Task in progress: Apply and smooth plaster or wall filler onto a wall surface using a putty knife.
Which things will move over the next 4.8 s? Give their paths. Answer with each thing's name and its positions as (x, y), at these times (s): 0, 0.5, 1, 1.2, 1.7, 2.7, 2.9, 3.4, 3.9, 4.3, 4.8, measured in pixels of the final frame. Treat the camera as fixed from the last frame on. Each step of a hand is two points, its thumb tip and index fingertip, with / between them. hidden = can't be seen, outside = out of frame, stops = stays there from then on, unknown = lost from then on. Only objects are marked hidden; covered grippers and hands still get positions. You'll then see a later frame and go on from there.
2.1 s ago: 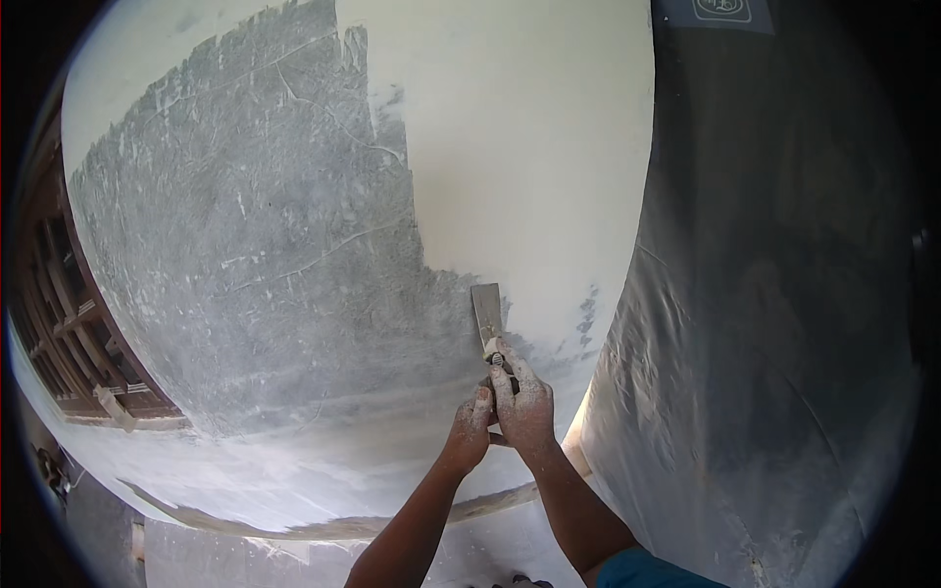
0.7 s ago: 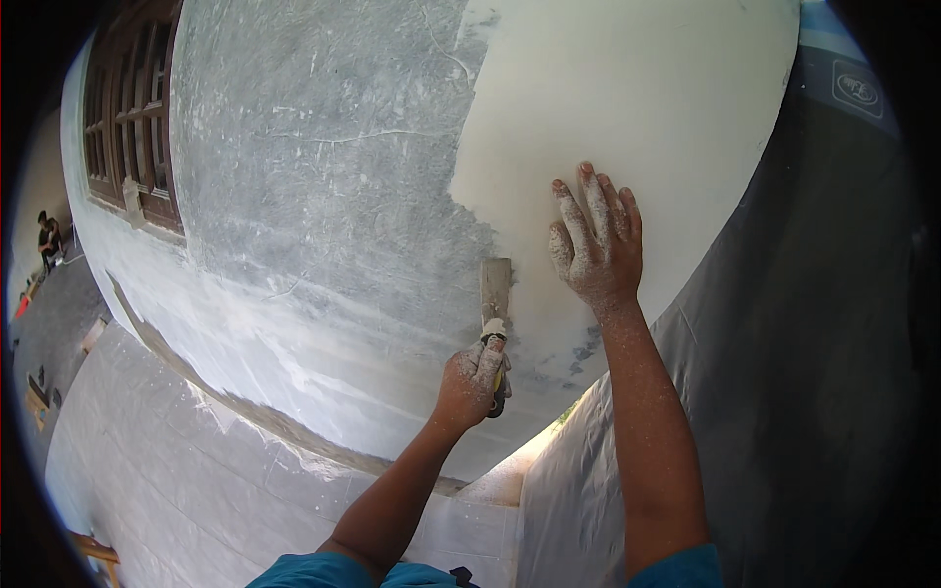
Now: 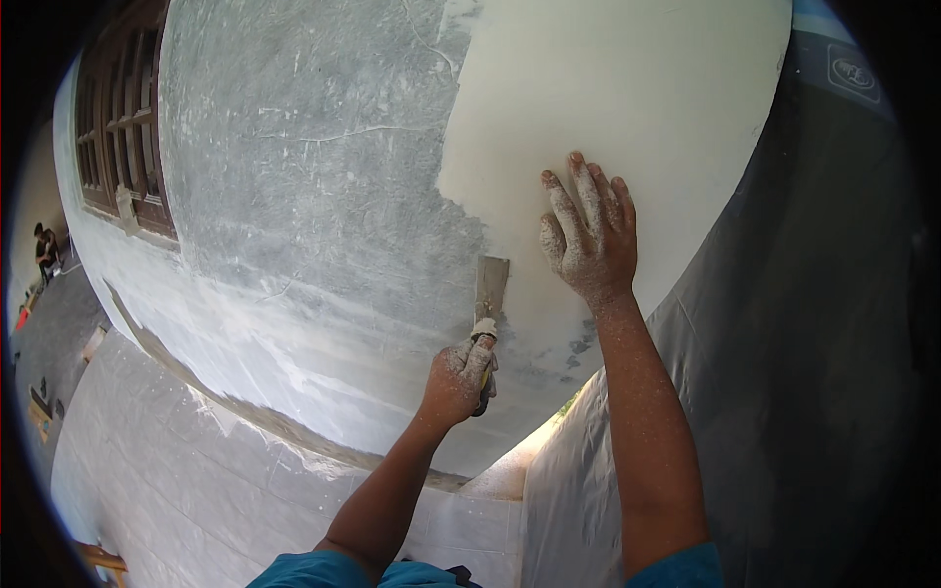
putty knife with black and yellow handle: (485, 328) (484, 329) (485, 328) (483, 329) (483, 327) (483, 293) (488, 293) (492, 304) (499, 293) (500, 300) (510, 291)
left hand: (489, 342)/(491, 372) (487, 339)/(491, 374) (489, 338)/(492, 373) (488, 339)/(487, 372) (486, 335)/(485, 369) (481, 305)/(474, 321) (485, 307)/(466, 317) (419, 243)/(465, 192) (423, 243)/(468, 179) unknown
right hand: (551, 214)/(547, 173) (552, 214)/(548, 173) (552, 214)/(548, 173) (553, 216)/(550, 174) (553, 216)/(550, 174) (480, 328)/(506, 290) (455, 339)/(498, 307) (466, 345)/(506, 320) (472, 335)/(513, 306) (473, 339)/(515, 312) (483, 333)/(526, 304)

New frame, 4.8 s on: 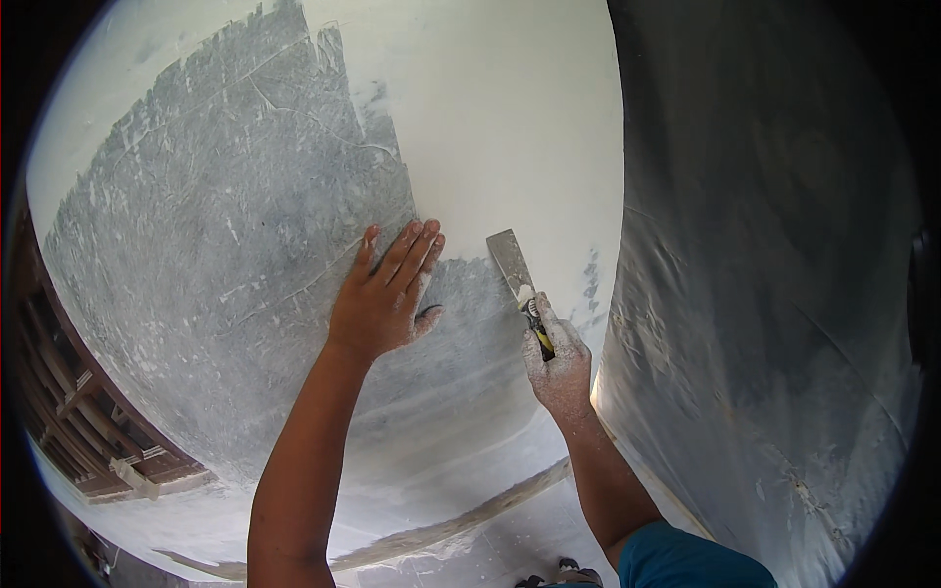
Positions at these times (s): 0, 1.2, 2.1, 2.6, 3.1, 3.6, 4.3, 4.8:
putty knife with black and yellow handle: (525, 294) (524, 268) (516, 299) (513, 292) (509, 313) (504, 304) (504, 312) (500, 302)
right hand: (530, 337)/(543, 294) (530, 317)/(542, 273) (521, 340)/(533, 300) (517, 341)/(530, 301) (514, 349)/(526, 306) (510, 351)/(521, 312) (510, 353)/(519, 314) (506, 344)/(517, 301)

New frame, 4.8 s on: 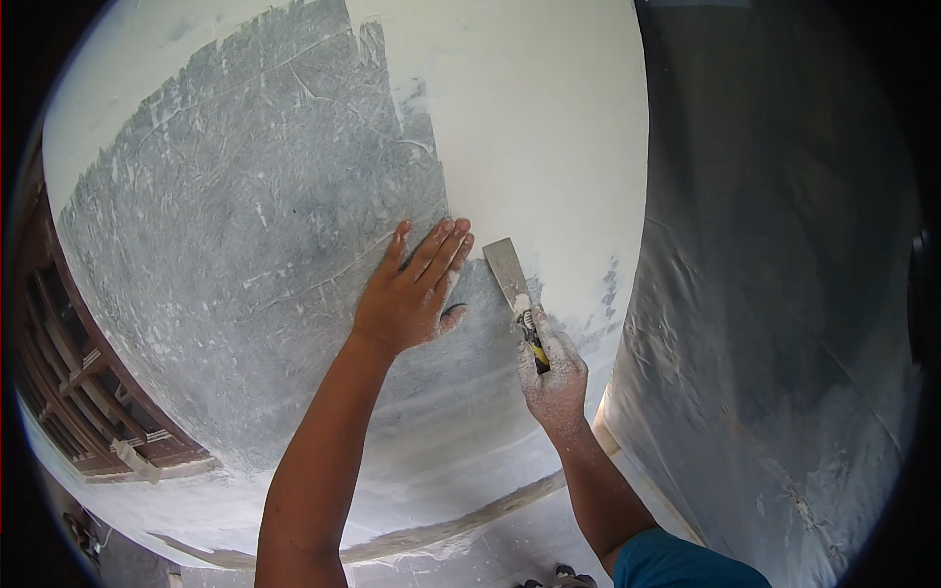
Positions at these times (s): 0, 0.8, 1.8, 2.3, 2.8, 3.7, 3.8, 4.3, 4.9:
putty knife with black and yellow handle: (522, 304) (519, 279) (511, 311) (504, 301) (505, 319) (497, 294) (499, 312) (502, 295) (504, 303)
left hand: (458, 310)/(469, 237) (459, 309)/(466, 232) (459, 302)/(447, 221) stops
right hand: (526, 346)/(540, 304) (527, 332)/(540, 288) (517, 356)/(529, 316) (512, 352)/(523, 311) (508, 359)/(522, 319) (503, 348)/(517, 304) (501, 354)/(515, 312) (504, 344)/(519, 301) (508, 347)/(521, 306)

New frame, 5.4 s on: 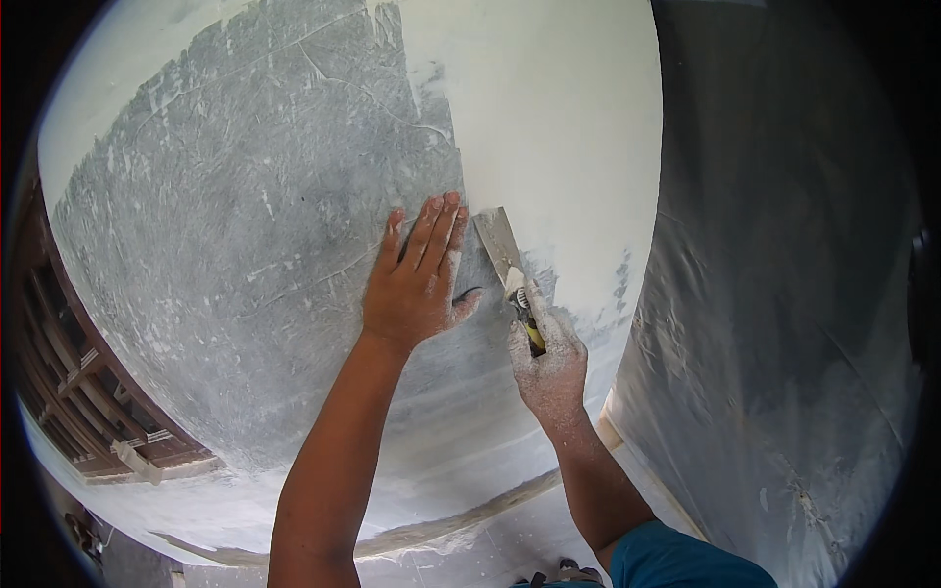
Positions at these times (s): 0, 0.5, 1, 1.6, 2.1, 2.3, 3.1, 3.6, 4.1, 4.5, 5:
putty knife with black and yellow handle: (513, 279) (511, 274) (521, 271) (516, 231) (515, 352) (510, 354) (536, 342) (549, 362) (550, 355) (549, 354) (557, 370)
right hand: (517, 333)/(533, 286) (516, 330)/(531, 283) (522, 311)/(537, 264) (521, 292)/(536, 243) (524, 391)/(530, 357) (531, 391)/(526, 357) (554, 266)/(539, 240) stops

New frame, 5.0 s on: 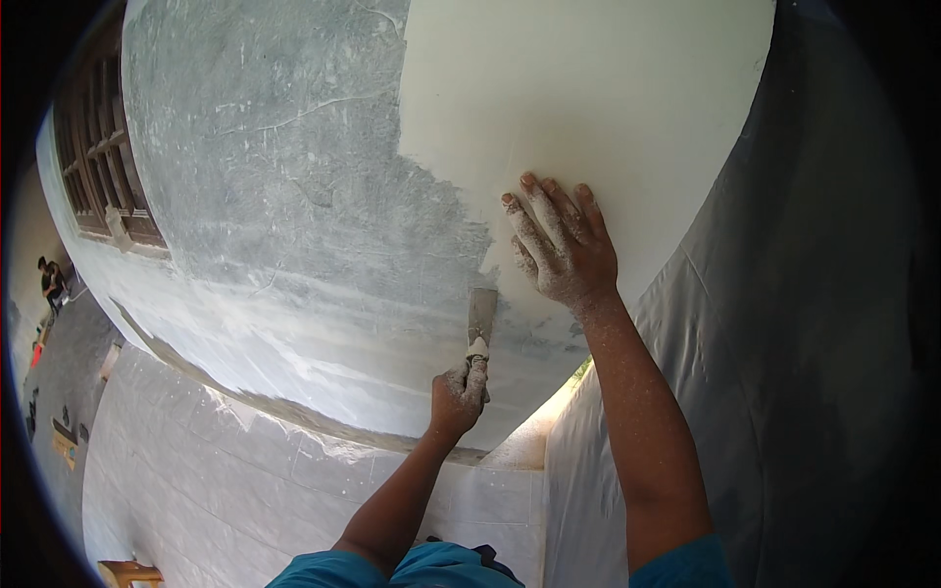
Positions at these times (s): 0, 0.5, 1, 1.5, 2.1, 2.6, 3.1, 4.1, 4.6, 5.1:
putty knife with black and yellow handle: (478, 348) (487, 333) (487, 328) (489, 318) (488, 313) (480, 333) (484, 322) (489, 317) (489, 328) (483, 329)
left hand: (481, 357)/(483, 380) (491, 350)/(491, 377) (490, 343)/(490, 367) (489, 338)/(490, 363) (490, 333)/(490, 360) (483, 347)/(483, 382) (486, 339)/(484, 371) (492, 339)/(493, 370) stops

